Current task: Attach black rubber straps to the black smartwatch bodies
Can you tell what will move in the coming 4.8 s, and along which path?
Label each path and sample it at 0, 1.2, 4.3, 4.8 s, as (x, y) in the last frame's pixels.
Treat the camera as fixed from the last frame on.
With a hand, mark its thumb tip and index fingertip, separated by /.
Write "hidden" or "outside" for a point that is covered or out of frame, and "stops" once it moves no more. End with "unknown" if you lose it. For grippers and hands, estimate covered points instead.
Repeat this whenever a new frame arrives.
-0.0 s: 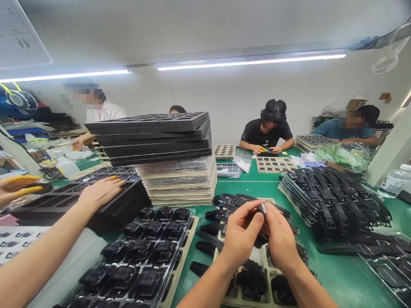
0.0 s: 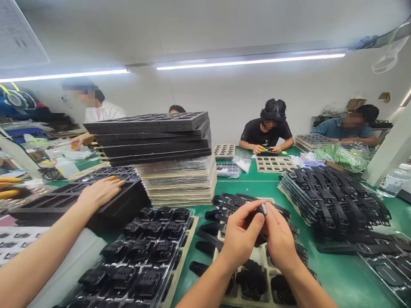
black smartwatch with rubber strap: (260, 217) (272, 245) hidden hidden
left hand: (263, 214)/(266, 203) (281, 223)/(285, 241) unknown
right hand: (264, 207)/(251, 211) (284, 193)/(281, 201) unknown

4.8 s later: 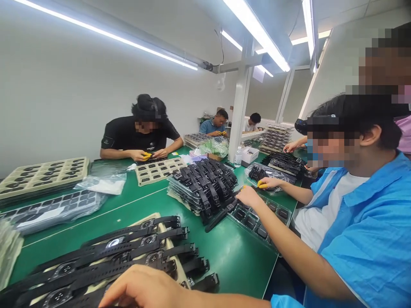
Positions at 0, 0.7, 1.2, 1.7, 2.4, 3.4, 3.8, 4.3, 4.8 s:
black smartwatch with rubber strap: hidden outside outside outside outside outside (130, 298) outside outside
black smartwatch with rubber strap: (59, 297) (59, 297) (59, 297) (59, 297) (59, 297) (59, 297) (59, 297) outside outside

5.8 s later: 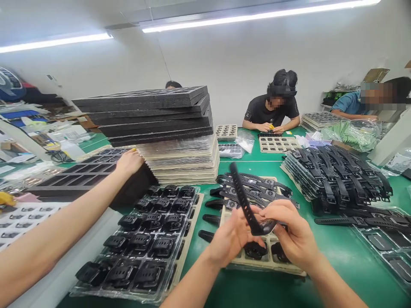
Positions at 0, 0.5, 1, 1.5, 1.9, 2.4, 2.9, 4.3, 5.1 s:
black smartwatch with rubber strap: (263, 227) (245, 229) (261, 229) (269, 228) (277, 228) (274, 216) (280, 222) (272, 247) (278, 244)
left hand: (238, 207)/(262, 215) (239, 200)/(245, 199) (252, 212)/(256, 197) (273, 231)/(276, 217) (269, 231)/(270, 221) (265, 209)/(272, 204) (272, 212)/(280, 208) (284, 214)/(289, 232) (291, 226)/(296, 245)
right hand: (272, 224)/(263, 223) (274, 231)/(258, 236) (283, 210)/(282, 204) (273, 211)/(272, 208) (282, 209)/(282, 206) (283, 210)/(279, 232) (285, 207)/(280, 227) (282, 204)/(281, 213) (303, 194)/(299, 201)

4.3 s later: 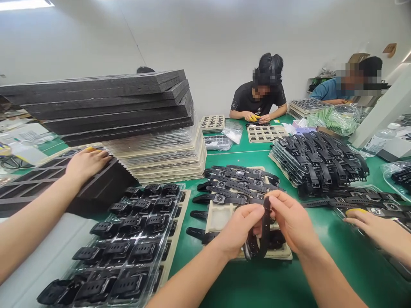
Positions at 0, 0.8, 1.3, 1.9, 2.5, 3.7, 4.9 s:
black smartwatch with rubber strap: (258, 240) (264, 236) (262, 216) (268, 205) (253, 208) (265, 212) (261, 208)
left hand: (268, 206)/(274, 223) (275, 219)/(281, 236) (268, 219)/(272, 218) (259, 219)/(273, 208) (247, 204)/(247, 198) (263, 218)/(264, 209) (260, 214)/(252, 195)
right hand: (267, 196)/(266, 205) (288, 184)/(284, 190) (281, 193)/(270, 189) (270, 197)/(260, 198) (253, 217)/(250, 195) (276, 209)/(294, 183) (265, 203)/(260, 199)

